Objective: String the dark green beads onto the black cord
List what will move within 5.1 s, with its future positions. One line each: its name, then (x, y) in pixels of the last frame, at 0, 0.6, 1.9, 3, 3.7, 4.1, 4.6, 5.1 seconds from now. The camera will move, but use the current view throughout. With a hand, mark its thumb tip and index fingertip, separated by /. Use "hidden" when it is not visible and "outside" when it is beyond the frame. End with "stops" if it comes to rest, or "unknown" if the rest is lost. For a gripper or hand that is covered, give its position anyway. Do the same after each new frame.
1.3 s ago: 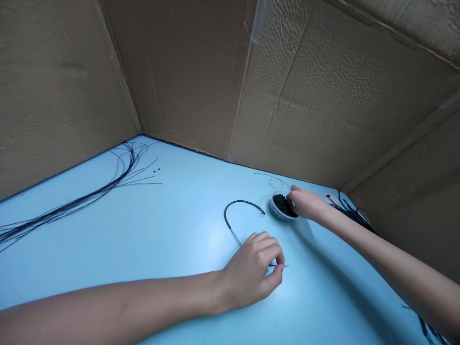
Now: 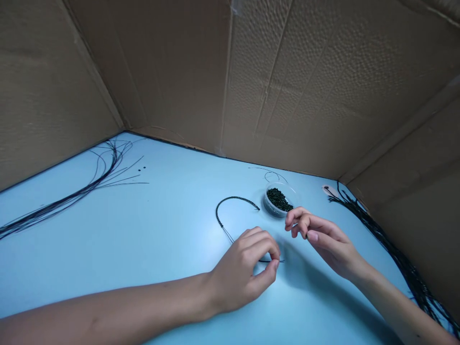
black cord strung with dark green beads: (217, 212) (217, 212) (217, 212) (228, 210) (228, 210) (227, 209) (221, 211) (222, 211)
dark green bead: hidden hidden hidden (288, 243) (288, 243) (288, 244) (285, 259) (284, 247)
right hand: (307, 232)/(304, 243) (296, 194)/(294, 197) (293, 192)/(293, 194) (286, 245)/(290, 248) (289, 243)/(289, 247) (289, 244)/(288, 247) (285, 259)/(286, 261) (287, 249)/(284, 249)

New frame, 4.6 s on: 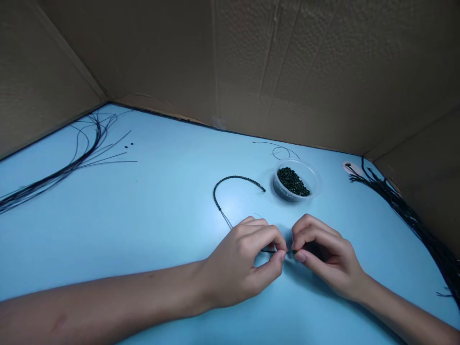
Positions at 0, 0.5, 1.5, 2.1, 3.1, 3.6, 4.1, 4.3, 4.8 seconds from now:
dark green bead: (293, 252) (293, 236) (293, 238) (293, 239) (290, 249) (287, 248) (289, 248) stops
left hand: (281, 252)/(286, 258) (280, 249)/(283, 258) (280, 249)/(284, 256) (281, 250)/(283, 259) (280, 250)/(283, 257) (281, 249)/(283, 256) (280, 248)/(281, 255) (278, 256)/(277, 262) (277, 258)/(277, 261)
right hand: (294, 252)/(294, 255) (296, 239)/(293, 239) (298, 238)/(291, 241) (296, 239)/(295, 244) (290, 247)/(291, 254) (289, 247)/(288, 253) (290, 250)/(289, 255) stops

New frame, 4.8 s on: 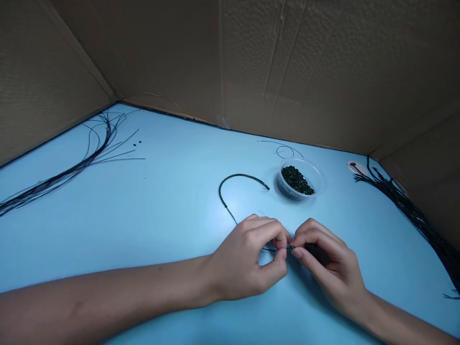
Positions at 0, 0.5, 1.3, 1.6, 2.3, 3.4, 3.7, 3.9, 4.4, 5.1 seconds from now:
left hand: (281, 254)/(282, 257) (283, 254)/(282, 257) (282, 248)/(281, 255) (283, 247)/(283, 256) (284, 248)/(285, 257) (285, 246)/(287, 256) (284, 245)/(286, 255) (287, 251)/(290, 252) stops
right hand: (294, 250)/(292, 253) (293, 249)/(292, 254) (294, 248)/(293, 253) (294, 249)/(294, 255) (294, 251)/(294, 256) (294, 247)/(292, 251) (295, 246)/(295, 249) (296, 247)/(297, 256) (299, 243)/(303, 255) (295, 247)/(295, 253)

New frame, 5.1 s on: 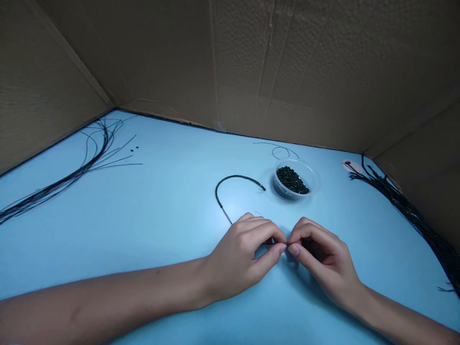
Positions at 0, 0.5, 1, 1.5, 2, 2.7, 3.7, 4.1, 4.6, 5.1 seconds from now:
black cord strung with dark green beads: (216, 193) (218, 193) (218, 199) (223, 201) (222, 203) (234, 210) (244, 211) stops
right hand: (290, 245)/(290, 251) (292, 248)/(297, 260) (296, 240)/(297, 239) (297, 242)/(299, 246) (295, 244)/(296, 254) (316, 221)/(313, 218) (306, 235)/(307, 241) (293, 244)/(296, 246) (292, 242)/(293, 247) (298, 237)/(304, 246)

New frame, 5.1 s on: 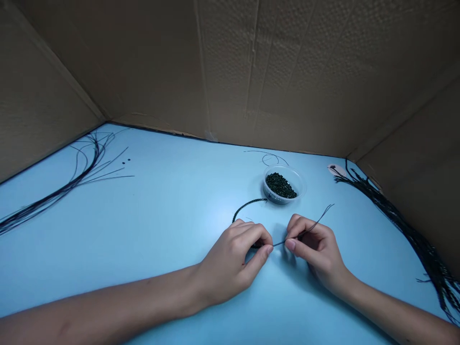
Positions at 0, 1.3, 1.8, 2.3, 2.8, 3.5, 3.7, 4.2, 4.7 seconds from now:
black cord strung with dark green beads: (234, 219) (207, 204) (206, 205) (203, 204) (203, 204) (208, 205) (210, 204) (210, 204) (206, 204)
left hand: (269, 246)/(271, 253) (268, 251)/(270, 260) (270, 255)/(271, 263) (267, 252)/(268, 259) (267, 251)/(268, 258) (271, 256)/(275, 264) (271, 256)/(276, 262) (270, 253)/(274, 261) (270, 251)/(273, 258)
right hand: (285, 239)/(291, 248) (283, 252)/(285, 263) (279, 256)/(280, 266) (296, 186)/(292, 191) (292, 179)/(291, 181) (290, 241)/(291, 245) (288, 241)/(288, 246) (291, 237)/(287, 241) (286, 239)/(287, 243)

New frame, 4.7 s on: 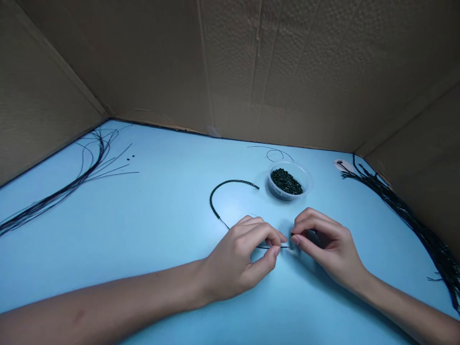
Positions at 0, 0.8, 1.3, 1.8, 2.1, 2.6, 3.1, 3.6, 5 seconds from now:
dark green bead: (293, 235) (286, 244) (284, 246) stops
right hand: (293, 236)/(294, 240) (287, 246)/(288, 250) (286, 247)/(287, 253) (287, 247)/(288, 253) (287, 247)/(287, 252) (286, 250)/(285, 254) (282, 249)/(283, 253) (287, 249)/(287, 254) (286, 249)/(287, 254)

